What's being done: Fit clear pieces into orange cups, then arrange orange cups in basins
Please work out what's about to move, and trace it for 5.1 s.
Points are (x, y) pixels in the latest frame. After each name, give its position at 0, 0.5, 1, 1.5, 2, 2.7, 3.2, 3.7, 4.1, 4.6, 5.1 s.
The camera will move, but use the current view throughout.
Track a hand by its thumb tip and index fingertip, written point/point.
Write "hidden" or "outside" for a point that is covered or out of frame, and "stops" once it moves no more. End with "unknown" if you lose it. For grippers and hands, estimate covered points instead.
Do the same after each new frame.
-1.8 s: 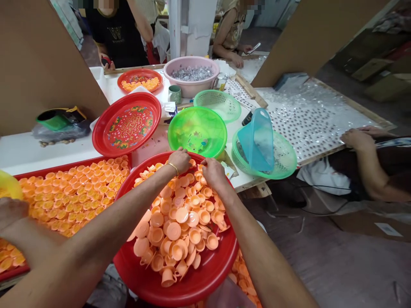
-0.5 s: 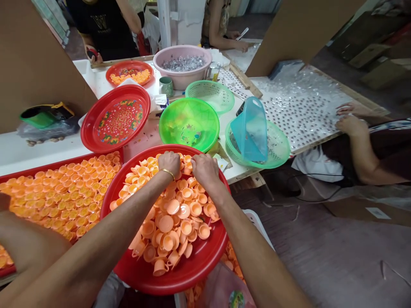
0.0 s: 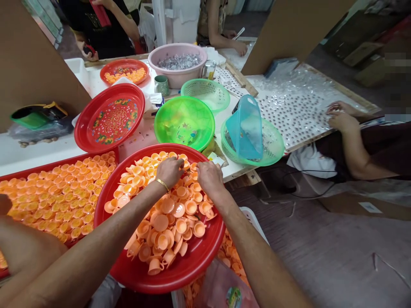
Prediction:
left hand: (183, 169)/(182, 166) (187, 170)/(185, 170) (191, 166)/(190, 164) (191, 178)/(188, 179) (199, 187)/(197, 186) (204, 193)/(199, 194) (207, 201)/(204, 202) (190, 195)/(193, 193) (197, 204)/(194, 200) (195, 194)/(190, 195) (202, 203)/(201, 206)
right hand: (199, 168)/(197, 169) (206, 173)/(202, 170) (206, 172)/(201, 170) (211, 176)/(207, 175) (210, 181)/(209, 180) (212, 197)/(213, 194) (213, 219)/(213, 223) (214, 219)/(212, 215) (213, 218)/(212, 219) (210, 210)/(210, 208) (202, 234)/(205, 230)

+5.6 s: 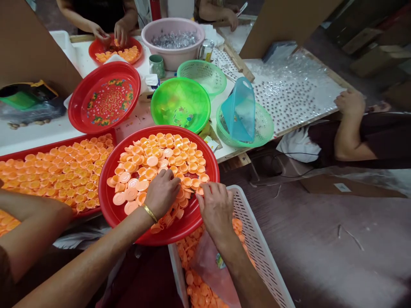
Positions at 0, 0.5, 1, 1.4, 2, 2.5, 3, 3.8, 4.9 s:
left hand: (179, 183)/(178, 184) (175, 195)/(176, 190) (197, 225)/(195, 226) (171, 187)/(170, 188) (175, 190)/(174, 194) (150, 173)/(150, 168) (124, 197)/(125, 200) (134, 167)/(137, 171) (148, 196)/(153, 192)
right hand: (197, 194)/(199, 187) (196, 196)/(196, 195) (197, 189)/(196, 190) (183, 191)/(183, 193) (186, 185)/(185, 184) (154, 185)/(153, 175) (149, 209)/(144, 211) (153, 157)/(152, 151) (148, 213)/(149, 190)

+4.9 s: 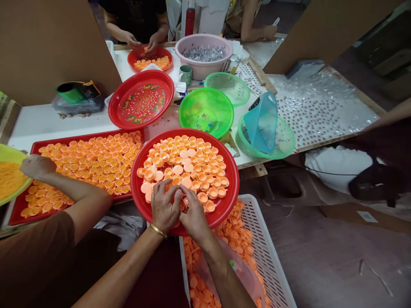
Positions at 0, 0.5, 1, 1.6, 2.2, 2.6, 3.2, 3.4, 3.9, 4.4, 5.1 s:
large handful of orange cups: (179, 201) (250, 255) hidden hidden hidden hidden hidden hidden hidden hidden hidden
small handful of orange cups: hidden hidden hidden hidden (160, 151) (240, 195) hidden hidden hidden hidden hidden
left hand: (178, 189)/(181, 186) (255, 250)/(256, 246) (168, 163)/(167, 161) (161, 167)/(161, 169) (185, 209)/(190, 209) (163, 175)/(168, 171) (155, 146)/(156, 147) (152, 147)/(154, 149) (152, 146)/(153, 148) (149, 150)/(151, 153) (147, 155)/(149, 154)
right hand: (176, 205)/(178, 184) (245, 265)/(248, 239) (228, 226)/(227, 210) (164, 156)/(163, 154) (165, 151)/(157, 149) (240, 199)/(239, 191) (235, 203)/(234, 198) (190, 157)/(185, 157) (159, 140)/(159, 142) (158, 153)/(158, 152) (161, 152)/(160, 153)

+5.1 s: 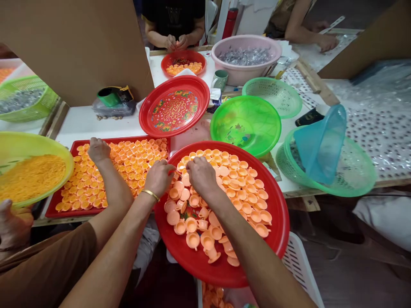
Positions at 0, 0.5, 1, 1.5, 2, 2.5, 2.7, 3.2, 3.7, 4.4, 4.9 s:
left hand: (173, 170)/(176, 168) (175, 170)/(173, 173) (181, 183)/(178, 184) (180, 184)/(176, 184) (180, 183)/(179, 183) (179, 185)/(181, 185) (174, 192)/(174, 187) (188, 204)/(186, 208) (170, 190)/(168, 187) (181, 185)/(183, 179) (207, 177)/(208, 176)
right hand: (189, 168)/(187, 169) (187, 178)/(187, 180) (194, 176)/(194, 178) (195, 175)/(192, 174) (187, 198)/(191, 194) (188, 194)/(190, 192) (186, 203)/(185, 204) (189, 222)/(186, 220) (194, 218)/(190, 218) (192, 196)/(189, 184) (211, 197)/(213, 189)

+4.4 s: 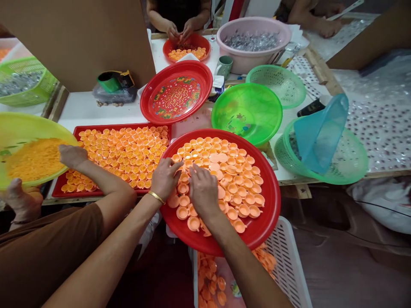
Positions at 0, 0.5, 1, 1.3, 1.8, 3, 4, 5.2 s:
left hand: (181, 169)/(183, 163) (207, 162)/(207, 162) (204, 158)/(209, 155) (214, 160)/(214, 160) (214, 159)/(216, 159) (201, 172)/(202, 168) (207, 181)/(207, 177) (205, 171)/(206, 173)
right hand: (191, 179)/(189, 168) (210, 180)/(211, 173) (221, 165)/(219, 166) (220, 168)/(220, 169) (215, 168)/(218, 166) (217, 177)/(215, 179) (226, 171)/(226, 173) (227, 184)/(227, 183)

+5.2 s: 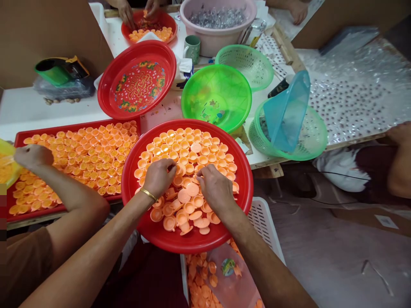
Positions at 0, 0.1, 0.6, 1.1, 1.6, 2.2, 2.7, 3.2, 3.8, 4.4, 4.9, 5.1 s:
left hand: (175, 166)/(177, 168) (174, 166)/(175, 168) (178, 167)/(179, 168) (204, 179)/(209, 182) (190, 156)/(187, 160) (197, 146)/(196, 147) (200, 161)/(199, 159) (194, 193)/(196, 187) (166, 187)/(168, 184) (181, 191)/(185, 192) (173, 190)/(174, 193) (179, 192)/(179, 196)
right hand: (199, 176)/(200, 175) (203, 176)/(201, 177) (203, 173)/(199, 172) (198, 147)/(197, 144) (200, 144)/(197, 145) (221, 172)/(218, 166) (213, 178)/(211, 168) (204, 196)/(202, 190) (186, 202)/(187, 194) (196, 188)/(194, 190) (188, 198)/(189, 197) (192, 199)/(192, 195)

